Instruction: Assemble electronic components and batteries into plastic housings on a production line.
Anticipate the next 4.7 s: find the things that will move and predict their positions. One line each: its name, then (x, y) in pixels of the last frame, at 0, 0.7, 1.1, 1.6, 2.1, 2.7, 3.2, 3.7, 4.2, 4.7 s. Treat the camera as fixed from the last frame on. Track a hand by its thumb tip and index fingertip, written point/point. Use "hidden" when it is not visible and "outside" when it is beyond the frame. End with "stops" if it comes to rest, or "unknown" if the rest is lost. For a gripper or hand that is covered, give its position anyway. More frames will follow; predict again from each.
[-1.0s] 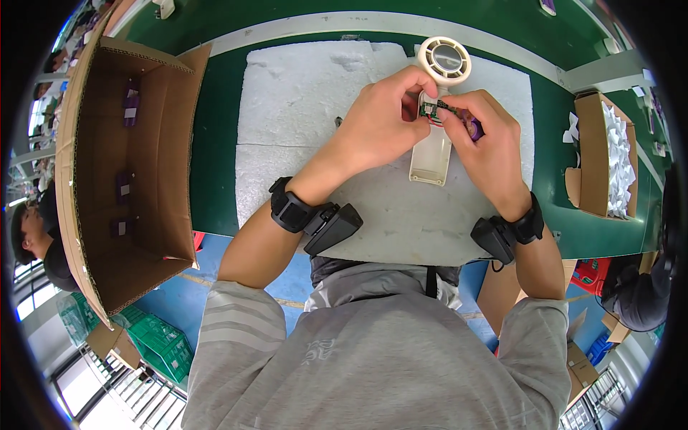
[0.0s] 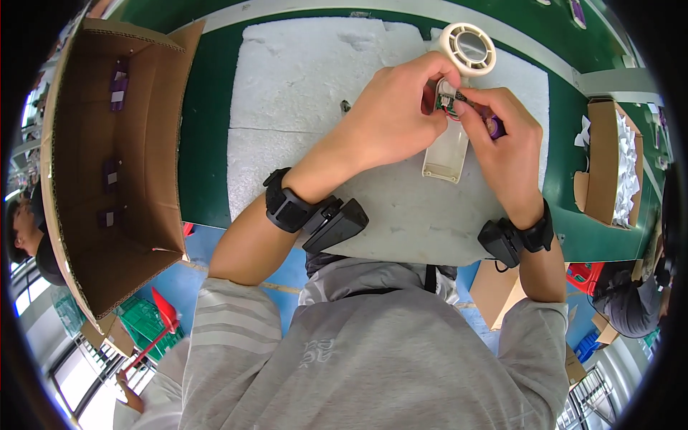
purple battery pack: (493, 127) (506, 130) (496, 141) (495, 139) (504, 136) (501, 133) (500, 139) (497, 137) (497, 128) (490, 131)
small green circuit board: (447, 101) (465, 106) (461, 120) (458, 118) (468, 112) (469, 111) (466, 113) (467, 114) (456, 103) (455, 112)
left hand: (441, 115)/(449, 91) (441, 115)/(456, 91) (445, 100)/(454, 89) (435, 103)/(449, 92) (446, 112)/(457, 100) (446, 111)/(458, 98) (449, 111)/(457, 97) (447, 109)/(458, 97) (440, 111)/(467, 97) (437, 121)/(466, 105)
right hand: (461, 107)/(467, 94) (475, 115)/(481, 101) (475, 128)/(477, 113) (470, 128)/(473, 110) (473, 121)/(483, 112) (467, 119)/(481, 111) (469, 124)/(481, 114) (469, 130)/(481, 109) (501, 134)/(502, 110) (504, 147)/(508, 141)

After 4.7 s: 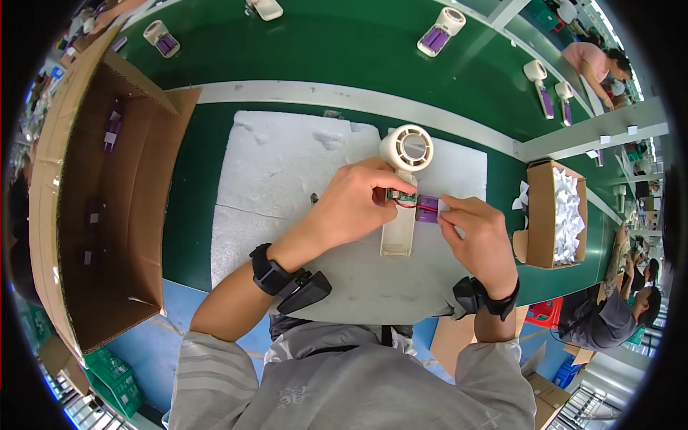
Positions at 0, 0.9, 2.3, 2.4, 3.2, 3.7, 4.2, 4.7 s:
purple battery pack: (432, 210) (433, 200) (416, 248) (415, 247) (400, 227) (401, 219) stops
small green circuit board: (402, 197) (403, 186) (402, 184) (404, 185) (408, 188) (408, 187) (398, 183) (397, 184)
left hand: (387, 206)/(412, 191) (393, 198)/(413, 181) (399, 197)/(416, 175) (398, 200)/(414, 180) (404, 189)/(417, 178) (399, 190)/(413, 179) (397, 217)/(410, 183) (395, 216)/(408, 177)
right hand: (444, 222)/(447, 216) (446, 209)/(450, 204) (415, 287)/(405, 207) (412, 286)/(403, 213) (401, 255)/(407, 218) (400, 248)/(405, 217) (395, 244)/(405, 195) (394, 244)/(400, 199)

